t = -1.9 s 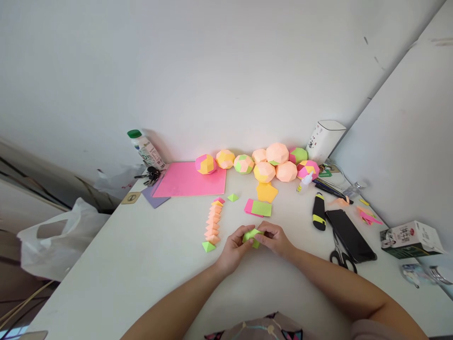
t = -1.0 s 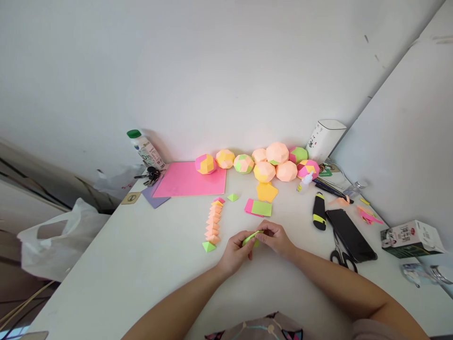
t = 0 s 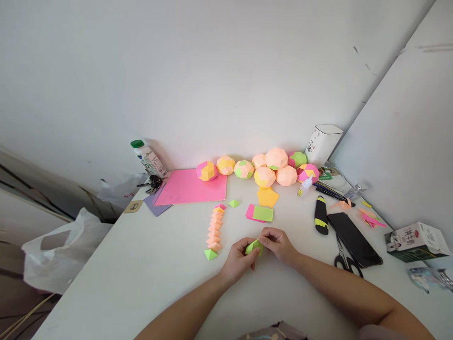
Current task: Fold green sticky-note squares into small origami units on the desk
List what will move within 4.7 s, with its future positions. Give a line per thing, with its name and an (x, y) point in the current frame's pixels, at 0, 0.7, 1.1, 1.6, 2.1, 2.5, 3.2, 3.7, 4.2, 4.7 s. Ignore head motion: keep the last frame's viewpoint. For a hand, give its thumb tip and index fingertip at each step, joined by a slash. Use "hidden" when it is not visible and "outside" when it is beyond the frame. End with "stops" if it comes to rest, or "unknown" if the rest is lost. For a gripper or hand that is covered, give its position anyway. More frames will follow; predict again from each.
left hand: (261, 248)/(260, 248) (259, 243)/(256, 240) (256, 240)/(253, 241) (256, 239)/(251, 243) (255, 239)/(251, 244) (255, 241)/(253, 237) (255, 240)/(253, 239) (254, 240)/(252, 243) (251, 237)/(250, 242) (247, 235)/(247, 240)
right hand: (260, 238)/(262, 245) (258, 240)/(255, 242) (259, 240)/(257, 245) (257, 242)/(253, 244) (257, 243)/(254, 247) (258, 241)/(252, 240) stops

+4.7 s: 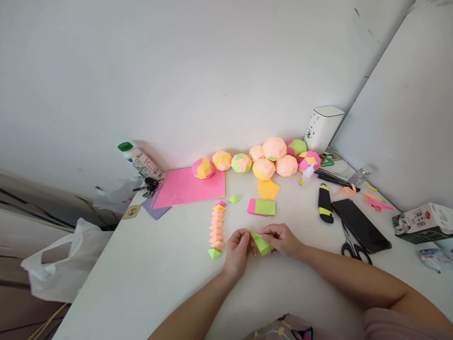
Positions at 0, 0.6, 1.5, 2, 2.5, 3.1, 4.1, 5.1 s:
partly folded green sticky note: (262, 244) (263, 248) (265, 249) (260, 242) (258, 238) (255, 235) (256, 239) (259, 241)
left hand: (250, 230)/(251, 235) (261, 237)/(258, 240) (261, 238)/(256, 244) (252, 231)/(249, 238) (250, 230)/(253, 233) (253, 236)/(244, 234) (257, 241)/(255, 226) (261, 241)/(265, 233)
right hand: (261, 236)/(257, 237) (261, 239)/(258, 237) (264, 242)/(266, 243) (265, 232)/(268, 234) (263, 232)/(266, 233) (261, 236)/(261, 230) (262, 238)/(262, 242) (262, 235)/(260, 234)

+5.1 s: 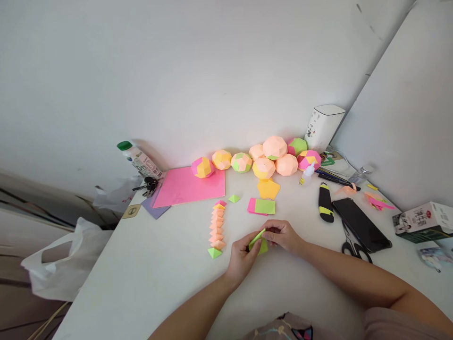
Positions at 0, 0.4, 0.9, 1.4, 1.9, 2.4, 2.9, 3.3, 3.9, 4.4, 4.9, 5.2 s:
left hand: (261, 240)/(265, 232) (262, 240)/(266, 233) (261, 240)/(266, 236) (261, 240)/(267, 236) (262, 239)/(265, 242) (259, 236)/(260, 240) (258, 235)/(257, 244) (250, 232)/(255, 241) (258, 237)/(256, 242) (250, 233)/(248, 240) (253, 234)/(251, 240) (257, 237)/(254, 242)

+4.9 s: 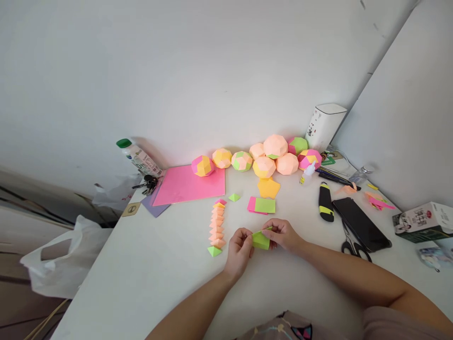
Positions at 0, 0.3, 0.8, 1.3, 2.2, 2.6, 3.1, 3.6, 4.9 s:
left hand: (253, 233)/(251, 239) (257, 236)/(254, 241) (259, 238)/(257, 243) (260, 240)/(257, 245) (246, 229)/(248, 237) (253, 232)/(253, 235) (255, 236)/(254, 227) (261, 241)/(258, 227) (252, 232)/(247, 235)

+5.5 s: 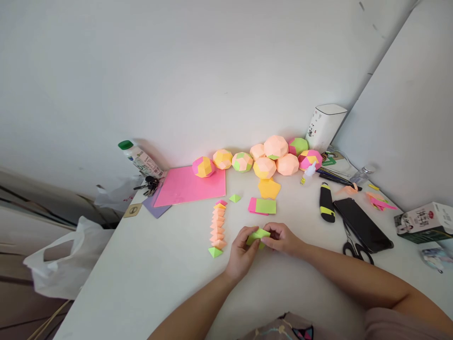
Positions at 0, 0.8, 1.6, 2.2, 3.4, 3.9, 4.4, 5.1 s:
left hand: (259, 240)/(259, 229) (260, 239)/(261, 228) (261, 239)/(267, 239) (261, 239)/(265, 245) (261, 240)/(261, 247) (259, 236)/(259, 244) (259, 236)/(260, 242) (257, 235)/(259, 239)
right hand: (262, 239)/(264, 239) (264, 234)/(267, 238) (264, 234)/(261, 231) (264, 233)/(265, 235) (268, 226)/(269, 232) (270, 222)/(269, 228) (263, 235)/(262, 235) (263, 235)/(262, 238)

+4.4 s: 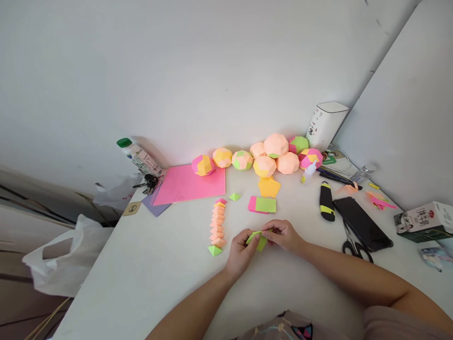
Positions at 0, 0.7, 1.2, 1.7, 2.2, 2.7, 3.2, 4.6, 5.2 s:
left hand: (259, 235)/(260, 241) (257, 233)/(259, 238) (257, 234)/(255, 240) (252, 231)/(251, 239) (257, 236)/(256, 240) (250, 232)/(250, 237) (259, 237)/(258, 243) (260, 240)/(261, 227) (259, 238)/(258, 223)
right hand: (263, 234)/(262, 234) (263, 234)/(262, 237) (263, 234)/(262, 237) (263, 233)/(263, 237) (262, 235)/(262, 239) (264, 232)/(266, 236) (265, 239)/(267, 240) (262, 234)/(270, 239) (261, 238)/(271, 241)

